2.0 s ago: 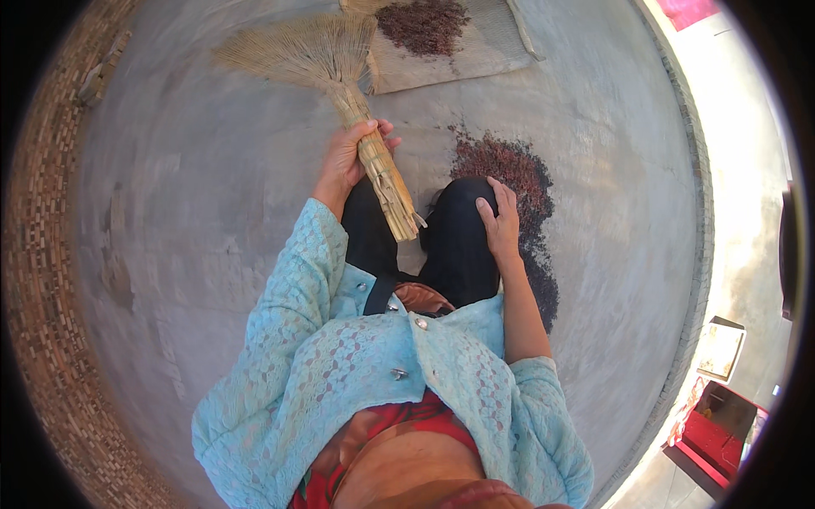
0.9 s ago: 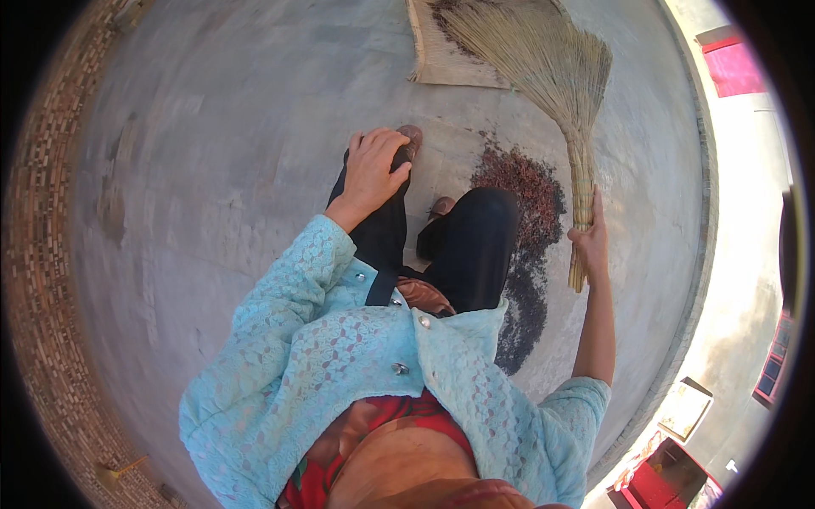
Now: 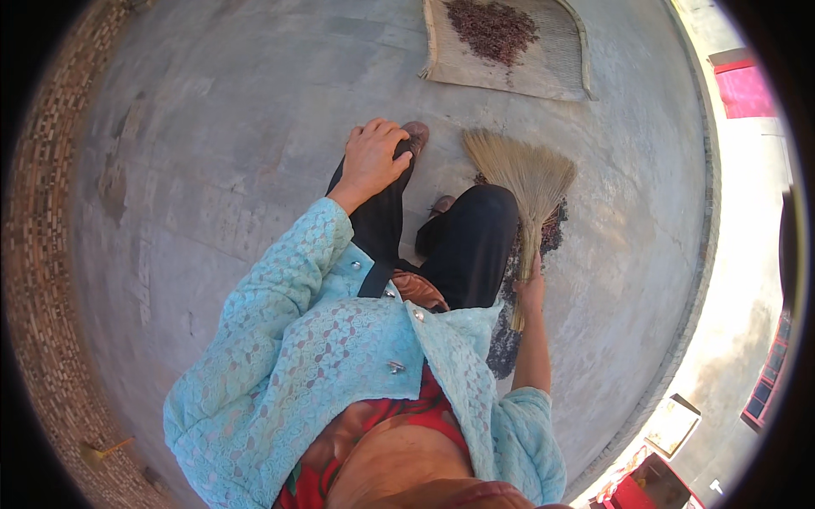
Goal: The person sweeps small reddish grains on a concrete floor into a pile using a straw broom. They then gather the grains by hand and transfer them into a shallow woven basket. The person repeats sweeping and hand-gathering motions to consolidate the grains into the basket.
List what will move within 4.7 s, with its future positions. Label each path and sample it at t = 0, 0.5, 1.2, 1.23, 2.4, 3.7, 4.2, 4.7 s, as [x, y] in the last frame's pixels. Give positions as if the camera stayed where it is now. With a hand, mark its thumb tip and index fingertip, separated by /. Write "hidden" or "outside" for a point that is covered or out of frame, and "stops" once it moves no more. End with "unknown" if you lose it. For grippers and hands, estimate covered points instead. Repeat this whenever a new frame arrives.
straw hand broom: [532, 214] [548, 225] [550, 247] [550, 248] [540, 222] [525, 214] [533, 229] [500, 176]
pile of reddish and black grains: [550, 229] [524, 231] [522, 234] [523, 234] [521, 233] [548, 227] [549, 242] [535, 210]
right hand: [515, 284]/[540, 250] [523, 299]/[552, 266] [520, 323]/[549, 295] [520, 322]/[549, 295] [514, 297]/[539, 267] [503, 293]/[526, 261] [505, 312]/[531, 283] [494, 257]/[513, 232]

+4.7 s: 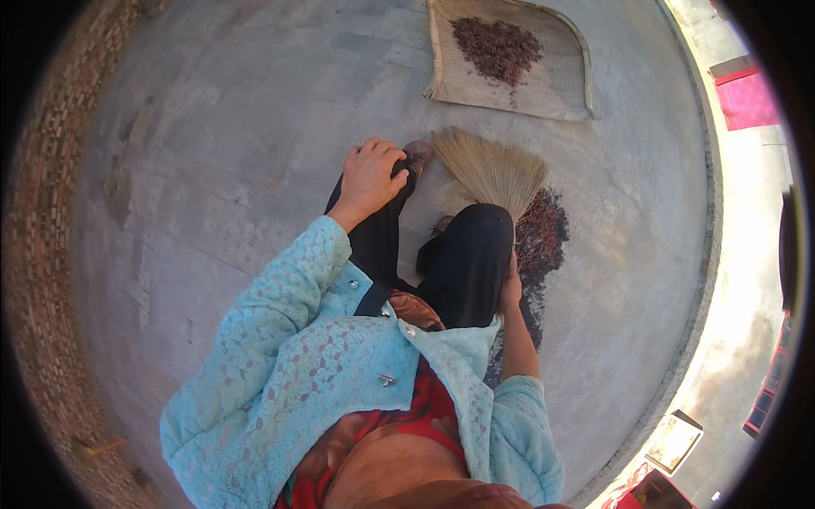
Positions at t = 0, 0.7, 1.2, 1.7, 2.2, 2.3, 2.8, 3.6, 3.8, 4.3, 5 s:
straw hand broom: [504, 197] [550, 294] [556, 255] [535, 293] [567, 269] [564, 268] [540, 302] [567, 313] [570, 317] [550, 302] [584, 295]
pile of reddish and black grains: [539, 232] [520, 234] [524, 229] [520, 240] [531, 232] [529, 231] [523, 229] [536, 240] [536, 240] [537, 241] [545, 250]
right hand: [496, 278]/[515, 253] [501, 363]/[533, 342] [523, 301]/[548, 283] [496, 356]/[526, 335] [527, 309]/[555, 296] [529, 302]/[554, 290] [491, 360]/[521, 343] [515, 360]/[541, 350] [528, 351]/[549, 341] [498, 357]/[529, 340] [519, 356]/[530, 341]

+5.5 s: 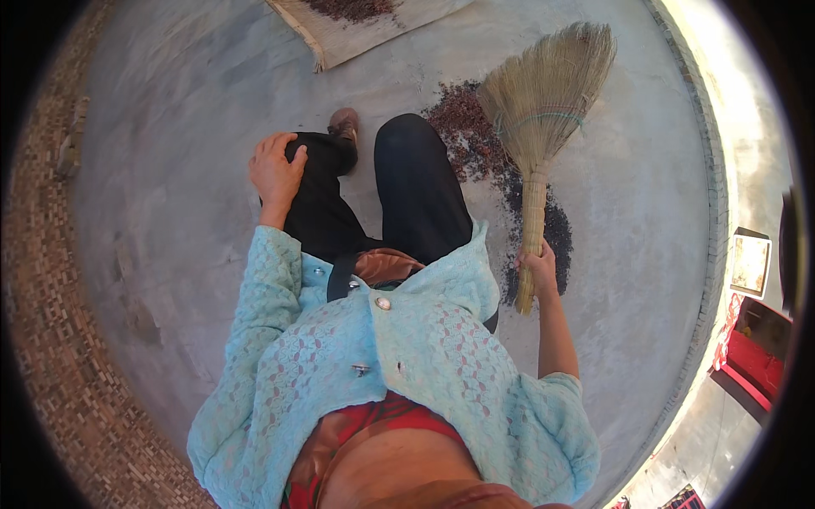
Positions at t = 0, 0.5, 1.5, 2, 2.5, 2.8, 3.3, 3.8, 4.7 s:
straw hand broom: [536, 153] [465, 175] [482, 148] [482, 195] [522, 174] [487, 186] [498, 212] [546, 196] [577, 228]
pile of reddish and black grains: [469, 130] [501, 126] [510, 129] [512, 132] [458, 122] [514, 132] [515, 130] [474, 120] [483, 126]
right hand: [522, 256]/[525, 240] [506, 260]/[499, 243] [503, 222]/[500, 202] [517, 287]/[515, 258] [545, 271]/[544, 240] [516, 271]/[515, 243] [541, 300]/[537, 270] [564, 299]/[565, 267] [559, 315]/[569, 294]

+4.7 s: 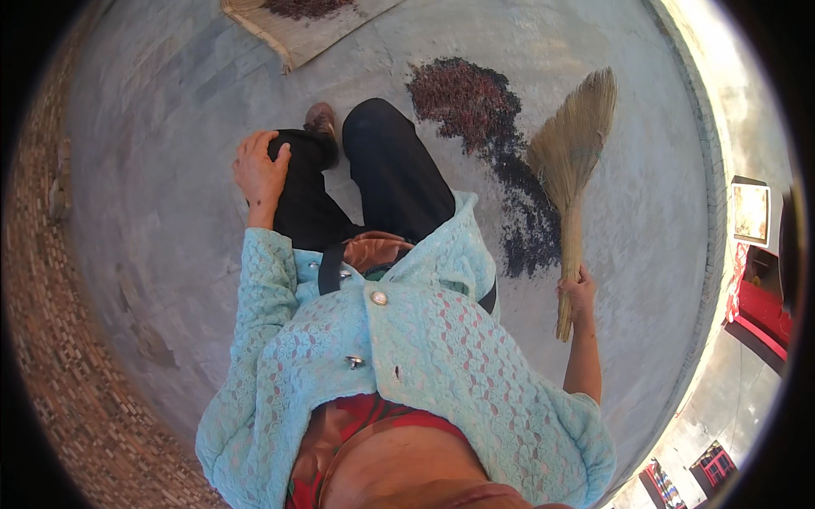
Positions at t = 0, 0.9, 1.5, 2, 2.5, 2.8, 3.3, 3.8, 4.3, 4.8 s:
straw hand broom: [568, 191] [573, 135] [551, 140] [528, 112] [515, 117] [510, 110] [505, 117] [518, 127] [555, 124] [574, 147]
left hand: [285, 147]/[273, 134] [303, 161]/[292, 132] [313, 149]/[305, 122] [411, 20]/[414, 21] outside [378, 4]/[387, 5] [344, 12]/[347, 20] [333, 38]/[334, 35] [309, 55]/[313, 53] [312, 70]/[320, 74]
right hand: [561, 281]/[570, 259] [551, 205]/[571, 192] [541, 219]/[543, 200] [529, 246]/[545, 218] [539, 258]/[560, 226] [547, 253]/[568, 222] [559, 251]/[575, 220] [570, 249]/[586, 216] [572, 248]/[593, 223] [544, 235]/[551, 223]

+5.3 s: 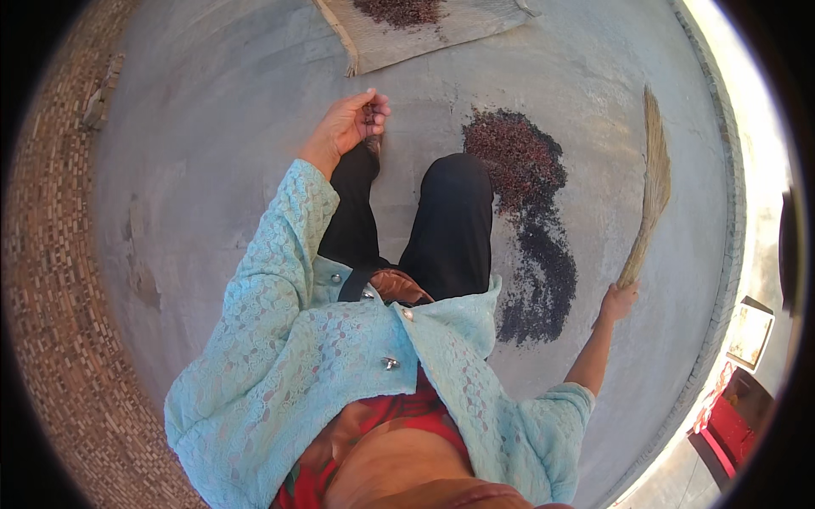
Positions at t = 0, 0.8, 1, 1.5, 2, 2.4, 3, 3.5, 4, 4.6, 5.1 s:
straw hand broom: [655, 204] [624, 197] stops
shallow woven basket: [415, 18] [415, 18] [415, 18] [415, 18] [415, 18] outside outside outside [404, 15] [411, 29] [409, 59]
left hand: [371, 90]/[382, 102] [420, 129]/[440, 136] [452, 171]/[455, 156] [373, 77]/[368, 69] [356, 80]/[340, 79] [372, 75]/[355, 72] [395, 72]/[393, 78] [379, 49]/[377, 59] [354, 67]/[355, 74] [371, 107]/[372, 115] [391, 174]/[391, 182]
right hand: [613, 287]/[637, 281] [456, 132]/[425, 123] [449, 136]/[427, 119] [443, 137]/[435, 149] [452, 153]/[443, 164] [461, 157]/[451, 167] [464, 153]/[454, 163] [446, 142]/[437, 152] [448, 138]/[440, 149] [446, 141]/[437, 151] [437, 142]/[429, 151]

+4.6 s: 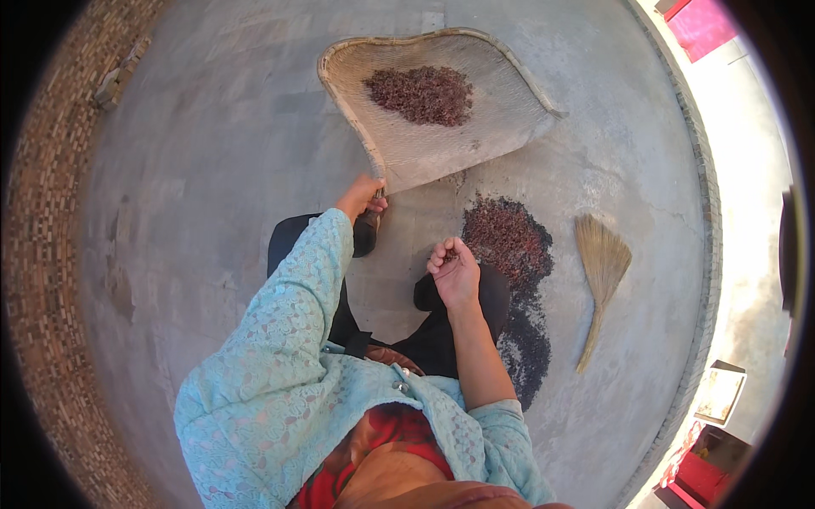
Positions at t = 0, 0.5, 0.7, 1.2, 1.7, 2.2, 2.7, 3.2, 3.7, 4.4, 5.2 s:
shallow woven basket: [436, 104] [424, 131] [426, 131] [420, 138] stops
left hand: [385, 179]/[383, 187] [388, 245]/[387, 252] [390, 252]/[387, 258] [423, 221]/[415, 217] [446, 277]/[446, 267] [427, 290]/[433, 273] [406, 278]/[407, 262] [400, 278]/[406, 261] [406, 284]/[413, 266] [396, 300]/[407, 277] [408, 307]/[422, 282]
right hand: [460, 239]/[450, 248] [451, 239]/[442, 247] [450, 238]/[442, 247] [454, 234]/[445, 241] [505, 190]/[500, 197] [480, 191]/[484, 193] [470, 196]/[477, 195] [446, 154]/[459, 148] [425, 186]/[426, 163] [497, 278]/[525, 280] [519, 239]/[542, 238]

